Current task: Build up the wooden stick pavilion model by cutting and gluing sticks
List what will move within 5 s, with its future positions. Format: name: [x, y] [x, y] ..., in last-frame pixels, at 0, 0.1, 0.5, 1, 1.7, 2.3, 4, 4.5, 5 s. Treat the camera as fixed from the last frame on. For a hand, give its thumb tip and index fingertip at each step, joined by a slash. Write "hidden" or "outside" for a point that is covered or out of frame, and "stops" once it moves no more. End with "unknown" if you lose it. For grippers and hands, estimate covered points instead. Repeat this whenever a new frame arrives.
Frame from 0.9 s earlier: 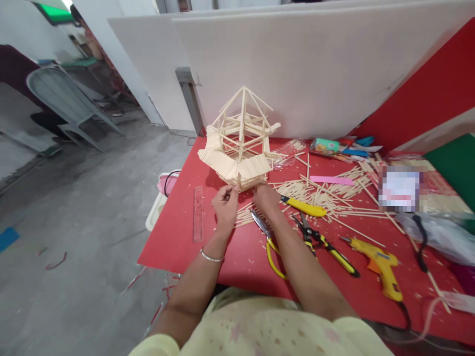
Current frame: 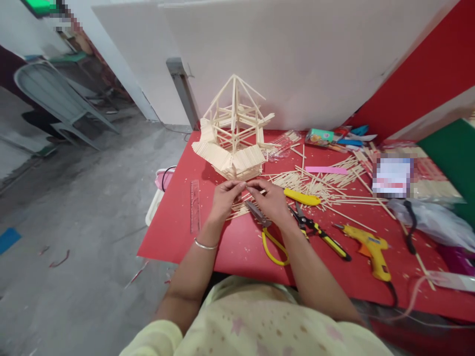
yellow hot glue gun: [370, 245] [370, 245] [370, 245] [370, 245] [370, 245] [370, 245] [370, 245] [371, 244] [318, 194]
short wooden stick piece: [244, 184] [245, 184] [244, 187] [245, 191] [246, 196] [247, 194] [257, 192] stops
left hand: [247, 184]/[245, 186] [246, 184]/[244, 187] [247, 190]/[246, 193] [239, 198]/[241, 200] [246, 199]/[246, 201] [248, 198]/[248, 197] [257, 194]/[255, 198] [258, 195]/[256, 193] [256, 192]/[254, 192]
right hand: [251, 188]/[246, 186] [249, 188]/[246, 187] [257, 189]/[255, 189] [255, 197]/[254, 199] [253, 196]/[253, 199] [255, 193]/[257, 200] [259, 194]/[256, 199] [371, 254]/[385, 259] [306, 206]/[310, 204]

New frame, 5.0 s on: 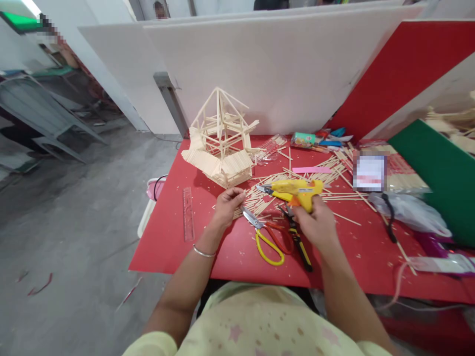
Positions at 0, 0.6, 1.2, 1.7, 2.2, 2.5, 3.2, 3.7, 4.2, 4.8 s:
yellow hot glue gun: [300, 192] [276, 191] [276, 191] [276, 193] stops
right hand: [293, 204]/[296, 203] [275, 204]/[278, 204] [274, 205]/[277, 205] [274, 206]/[279, 206] [273, 207]/[278, 208] [273, 207]/[278, 209] [271, 207]/[274, 207] stops

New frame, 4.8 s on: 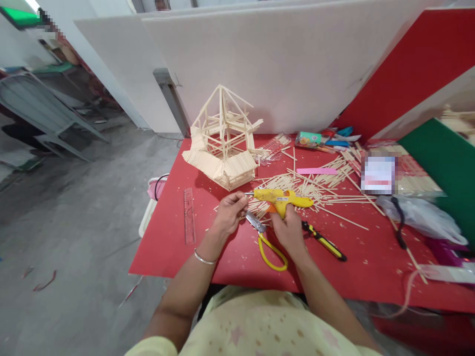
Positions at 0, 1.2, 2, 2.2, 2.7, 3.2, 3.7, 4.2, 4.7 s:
yellow hot glue gun: [278, 199] [278, 199] [276, 199] [279, 197] [272, 188] [277, 191] [278, 191] [278, 191] [281, 189]
short wooden stick piece: [247, 195] [246, 195] [244, 195] [245, 194] [239, 191] [245, 193] [245, 193] [246, 194] [259, 203]
left hand: [249, 198]/[244, 203] [247, 197]/[246, 203] [246, 196]/[245, 201] [245, 195]/[245, 201] [241, 194]/[240, 199] [245, 195]/[245, 200] [248, 197]/[245, 199] [248, 197]/[246, 199] [260, 204]/[259, 209]
right hand: [273, 211]/[278, 212] [273, 210]/[278, 212] [272, 211]/[277, 213] [273, 209]/[279, 212] [267, 200]/[273, 202] [272, 203]/[276, 203] [272, 202]/[276, 203] [271, 203]/[276, 203] [265, 204]/[268, 199]

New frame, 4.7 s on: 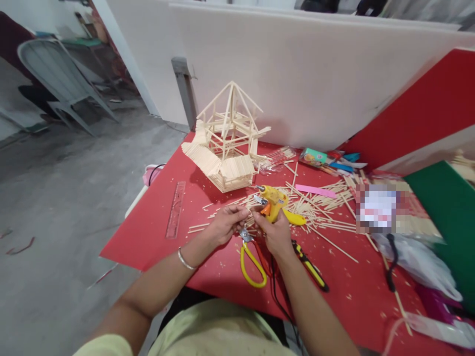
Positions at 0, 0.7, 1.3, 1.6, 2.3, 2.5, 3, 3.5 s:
short wooden stick piece: [249, 210] [248, 212] [251, 212] [250, 213] [249, 213] [249, 213] [248, 214] [241, 201]
left hand: [250, 212]/[247, 216] [251, 217]/[244, 215] [251, 215]/[250, 212] [251, 215]/[249, 214] [250, 216]/[247, 214] [251, 218]/[247, 215] [253, 219]/[246, 214] [243, 204]/[238, 209]

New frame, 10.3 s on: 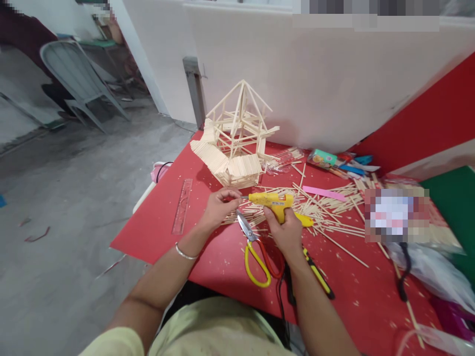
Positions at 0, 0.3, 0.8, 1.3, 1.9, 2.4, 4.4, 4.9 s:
yellow hot glue gun: [276, 204] [277, 204] [277, 203] [277, 202] [277, 203] [278, 203] hidden [363, 257]

